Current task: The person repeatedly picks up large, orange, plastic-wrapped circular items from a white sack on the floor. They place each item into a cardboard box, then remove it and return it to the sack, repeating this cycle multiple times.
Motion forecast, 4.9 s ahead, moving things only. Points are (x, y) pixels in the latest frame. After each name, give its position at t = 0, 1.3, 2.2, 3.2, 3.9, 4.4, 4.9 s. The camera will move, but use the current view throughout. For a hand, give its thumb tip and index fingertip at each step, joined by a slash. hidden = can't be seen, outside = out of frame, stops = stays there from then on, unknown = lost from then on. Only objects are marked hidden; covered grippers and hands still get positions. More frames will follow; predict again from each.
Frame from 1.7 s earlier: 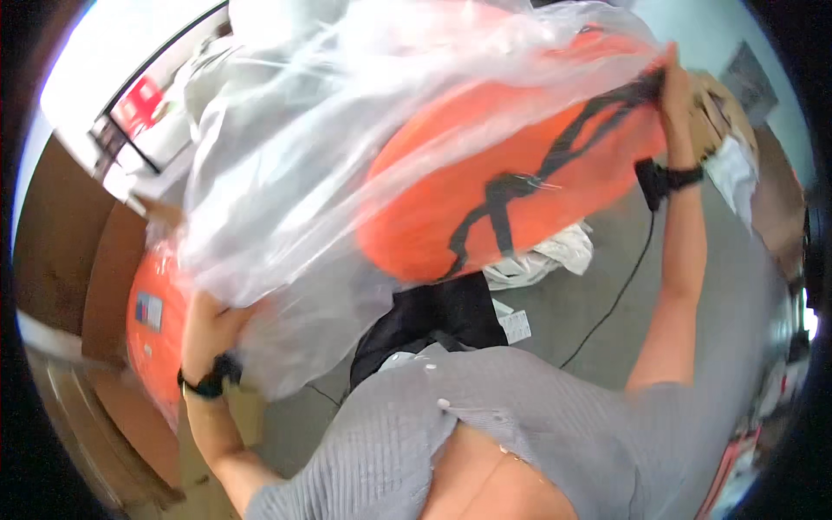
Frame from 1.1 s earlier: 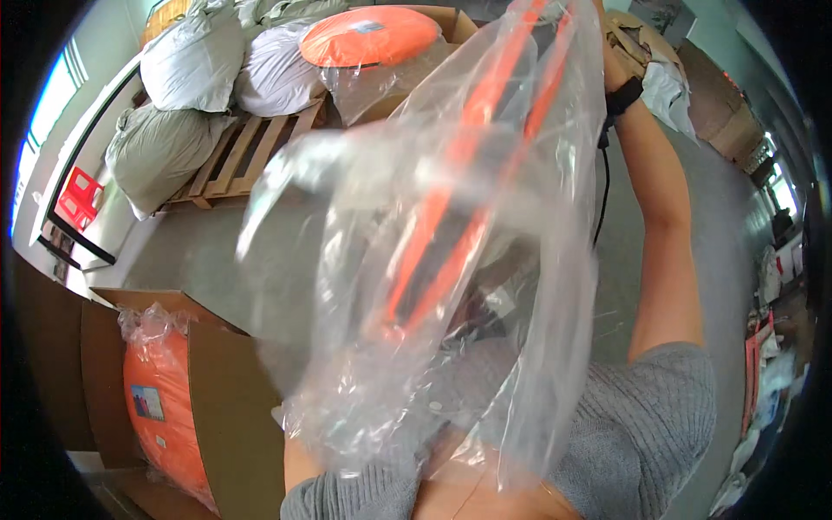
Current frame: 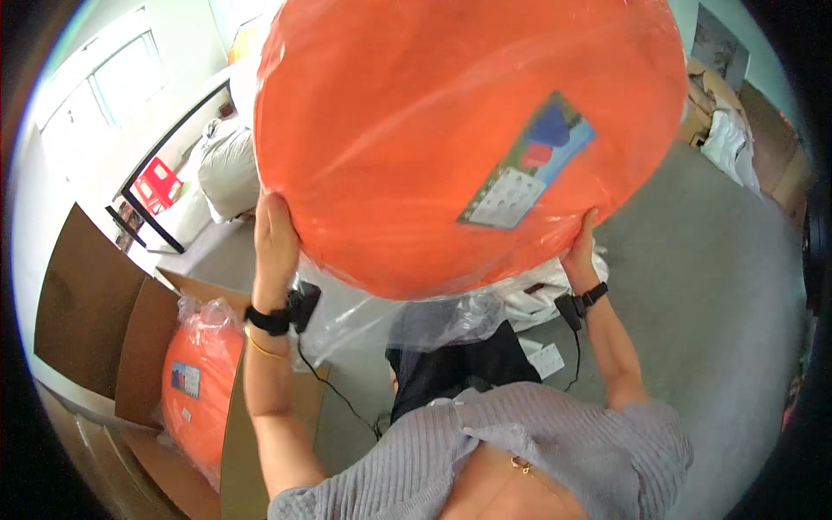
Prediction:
orange round tent in plastic bag: (462, 130) (503, 279) (455, 310) (470, 292) (456, 284) (432, 185) (435, 258)
white sticker sheet: (543, 359) (543, 359) (543, 359) (616, 242) (523, 267) (550, 211) (559, 267)
left hand: (259, 199)/(272, 178) (381, 308)/(392, 307) (345, 381)/(347, 368) (402, 256)/(405, 254) (370, 281)/(370, 279) (310, 270)/(303, 253) (340, 354)/(325, 329)
right hand: (594, 209)/(572, 196) (590, 283)/(580, 278) (539, 393)/(535, 396) (631, 263)/(619, 257) (560, 258)/(558, 256) (597, 208)/(593, 196) (603, 256)/(595, 246)

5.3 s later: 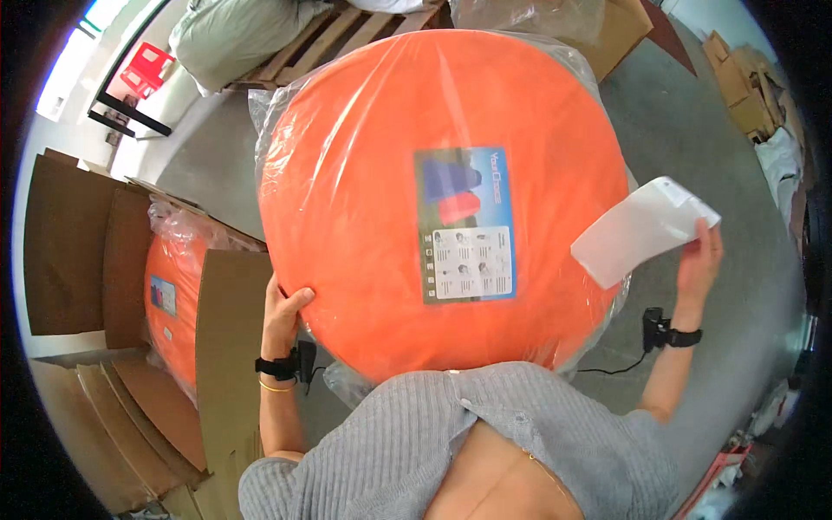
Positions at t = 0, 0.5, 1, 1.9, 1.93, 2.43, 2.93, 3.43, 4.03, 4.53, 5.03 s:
orange round tent in plastic bag: (442, 201) (444, 203) (444, 203) (444, 203) (444, 203) (444, 203) (444, 203) (444, 203) (444, 203) (406, 217) (423, 225)
white sticker sheet: (640, 230) (475, 101) (408, 165) (435, 251) (435, 252) (429, 257) (433, 243) (437, 215) (637, 137) (602, 298) hidden
small warning sticker: hidden hidden (394, 175) (428, 109) (427, 111) (437, 121) (407, 131) (408, 134) (403, 125) stops
left hand: (313, 292)/(303, 258) (284, 220)/(219, 146) (356, 163)/(369, 154) (384, 226)/(376, 217) (382, 227)/(375, 217) (378, 243)/(368, 232) (403, 205)/(397, 190) (408, 188)/(409, 163) (290, 195)/(273, 142) (235, 239)/(244, 234) (255, 258)/(276, 250)
right hand: (703, 224)/(697, 207) (530, 89)/(509, 61) (429, 171)/(415, 114) (446, 94)/(448, 96) (443, 98)/(445, 99) (448, 117)/(444, 92) (427, 115)/(421, 98) (463, 106)/(461, 100) (651, 179)/(652, 174) (598, 305)/(607, 306) (585, 270)/(583, 260)

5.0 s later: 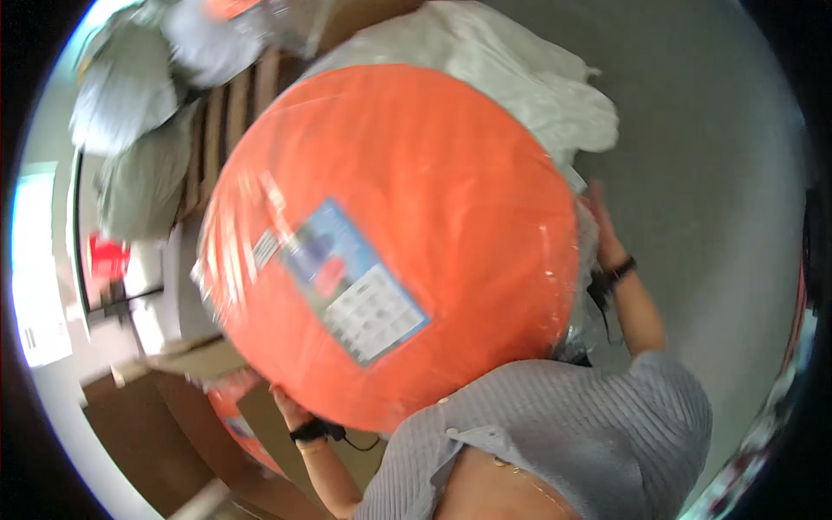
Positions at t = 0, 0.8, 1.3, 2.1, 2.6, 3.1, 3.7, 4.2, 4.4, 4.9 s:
orange round tent in plastic bag: (390, 247) (222, 429) (219, 462) (244, 425) stops
orange round tent in plastic bag: hidden hidden hidden hidden hidden (492, 132) (501, 145) (497, 134) (465, 131) (453, 131)
white woven sack: (507, 71) (507, 71) (507, 71) (507, 71) (446, 98) (429, 101) stops
left hand: (271, 382)/(285, 360) outside outside (259, 476)/(249, 456) (301, 309)/(305, 282) (304, 298)/(307, 276) (305, 298)/(307, 276) (308, 295)/(311, 275) (312, 293)/(315, 271) (363, 253)/(336, 220)
right hand: (564, 204)/(559, 189) (310, 280)/(301, 265) (346, 274)/(345, 274) (402, 157)/(403, 160) (475, 154)/(480, 152) (493, 161)/(497, 159) (514, 155)/(514, 139) (530, 135)/(533, 128) (529, 87)/(521, 88) (556, 61)/(563, 82)

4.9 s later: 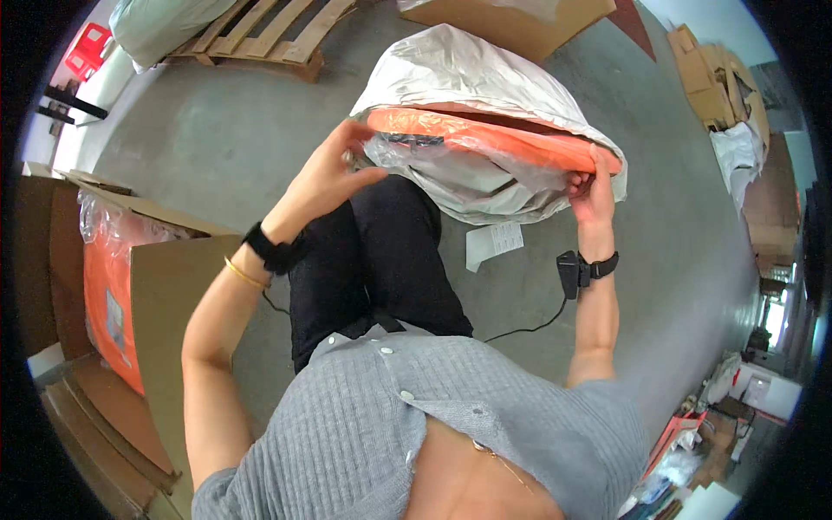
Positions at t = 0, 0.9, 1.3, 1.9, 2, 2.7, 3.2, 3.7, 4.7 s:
orange round tent in plastic bag: (494, 140) (496, 95) (521, 64) outside (402, 18) (426, 131) (574, 220) (443, 54) (462, 171)
left hand: (383, 173)/(378, 133) (419, 86)/(415, 37) (334, 107)/(289, 61) unknown
right hand: (596, 147)/(589, 161) (544, 105)/(558, 89) (683, 76)/(685, 66) (759, 141)/(758, 126) (735, 136)/(741, 116) (768, 135)/(761, 106) unknown

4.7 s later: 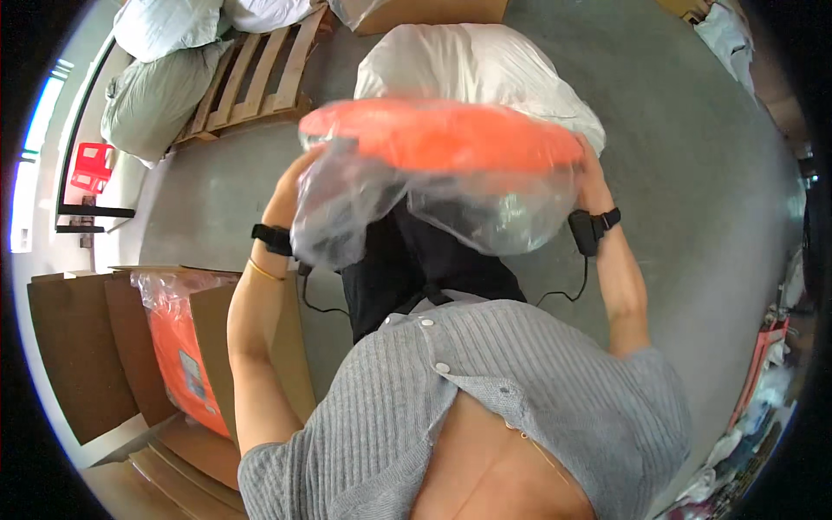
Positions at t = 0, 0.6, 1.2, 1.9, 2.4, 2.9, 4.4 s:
orange round tent in plastic bag: (442, 136) (455, 121) (435, 129) (431, 172) (426, 152) outside (330, 21)
left hand: (326, 163)/(342, 150) (229, 138)/(233, 116) (215, 234)/(216, 200) (279, 152)/(283, 161) (305, 164)/(312, 164) (275, 176)/(296, 147) (202, 225)/(201, 195)
right hand: (567, 134)/(552, 127) (650, 110)/(641, 103) (674, 172)/(661, 161) (550, 165)/(532, 172) (548, 152)/(547, 146) outside (685, 34)/(657, 17)

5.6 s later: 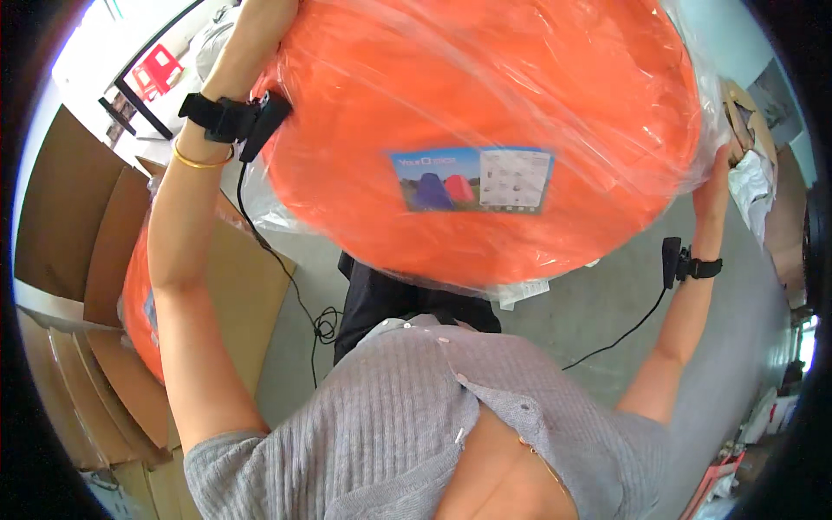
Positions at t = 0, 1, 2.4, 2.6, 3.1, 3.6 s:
orange round tent in plastic bag: (474, 130) (458, 162) (482, 185) (479, 166) (488, 201) (458, 220)
left hand: outside outside (435, 168)/(439, 169) (383, 100)/(400, 110) (305, 209)/(318, 202) (365, 149)/(353, 163)
right hand: (728, 143)/(706, 126) (704, 136)/(678, 121) (554, 227)/(543, 218) (563, 198)/(550, 191) (625, 302)/(615, 304) (544, 248)/(533, 254)

